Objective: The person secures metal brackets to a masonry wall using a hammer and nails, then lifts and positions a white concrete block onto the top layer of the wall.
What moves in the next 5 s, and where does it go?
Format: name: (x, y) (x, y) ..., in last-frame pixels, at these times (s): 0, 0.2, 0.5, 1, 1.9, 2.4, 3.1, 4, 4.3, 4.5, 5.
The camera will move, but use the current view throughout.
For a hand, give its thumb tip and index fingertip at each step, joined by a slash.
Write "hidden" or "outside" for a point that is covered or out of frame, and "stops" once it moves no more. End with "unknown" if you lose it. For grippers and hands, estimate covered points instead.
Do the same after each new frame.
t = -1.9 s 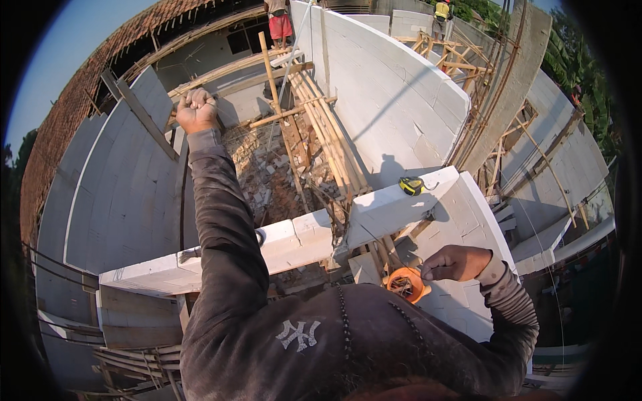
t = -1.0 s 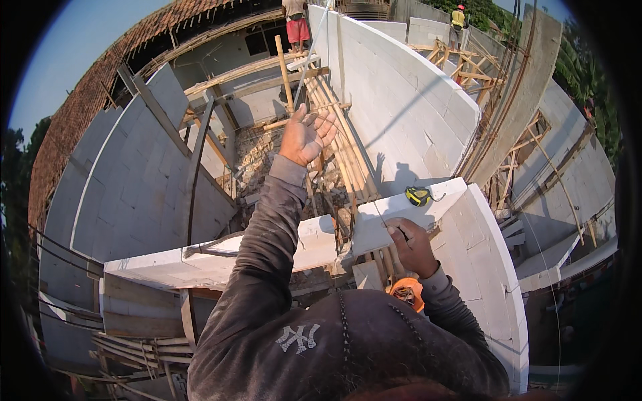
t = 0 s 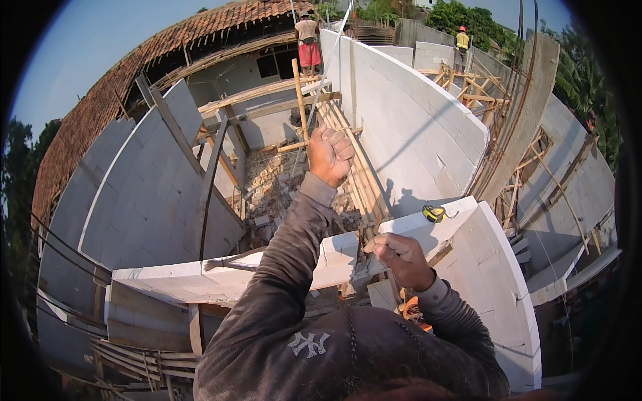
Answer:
thin metal tie wire: (365, 200) (387, 181) (389, 177) (366, 205) (417, 210) (425, 213) (443, 190) (396, 181) (390, 186) (374, 221) (402, 165)
left hand: (324, 123)/(323, 142) (335, 116)/(332, 137) (325, 120)/(322, 141) (320, 113)/(318, 131) (374, 113)/(366, 132) (380, 113)/(375, 128) (321, 72)/(316, 84) (286, 81)/(287, 79) (275, 78)/(279, 78) (248, 78)/(250, 78) (253, 151)/(259, 147)
right hand: (389, 238)/(381, 241) (413, 209)/(409, 215) (430, 203)/(420, 205) (397, 241)/(394, 245) (438, 248)/(433, 253) (453, 258)/(444, 261) (500, 258)/(489, 264) (473, 270)/(470, 271) (479, 260)/(479, 260) (482, 270)/(480, 275) (468, 251)/(464, 257)

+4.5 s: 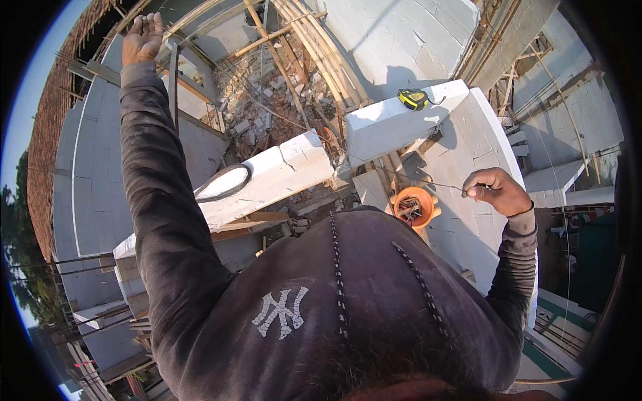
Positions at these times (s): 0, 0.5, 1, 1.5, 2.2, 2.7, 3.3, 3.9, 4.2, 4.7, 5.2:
thin metal tie wire: (309, 130) (345, 47) (364, 118) (357, 134) (354, 141) (353, 146) (344, 152) (346, 156) (351, 159) (344, 161) (352, 161)
left hand: (138, 20)/(140, 18) (169, 86)/(175, 79) (294, 177)/(294, 178) (336, 206)/(333, 206) (342, 193)/(340, 194) (334, 205)/(330, 207) (290, 184)/(287, 187) (309, 193)/(306, 196) (331, 192)/(327, 195) (324, 174)/(321, 176) (338, 186)/(338, 189)
right hand: (472, 189)/(471, 193) (454, 156)/(450, 163) (386, 151)/(385, 152) (378, 178)/(378, 179) (371, 176)/(370, 180) (381, 178)/(380, 181) (396, 140)/(400, 140) (387, 164)/(390, 166) (382, 175)/(382, 178) (384, 180)/(385, 181) (388, 184)/(392, 182)

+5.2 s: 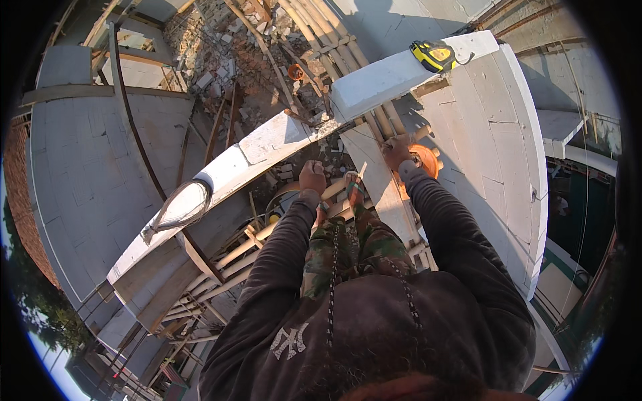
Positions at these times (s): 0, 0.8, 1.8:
thin metal tie wire: (331, 125) (279, 136) (291, 146)
left hand: (319, 163)/(319, 164) (305, 164)/(299, 159) (300, 162)/(300, 154)
right hand: (381, 149)/(385, 144) (382, 232)/(379, 236) (383, 211)/(374, 210)

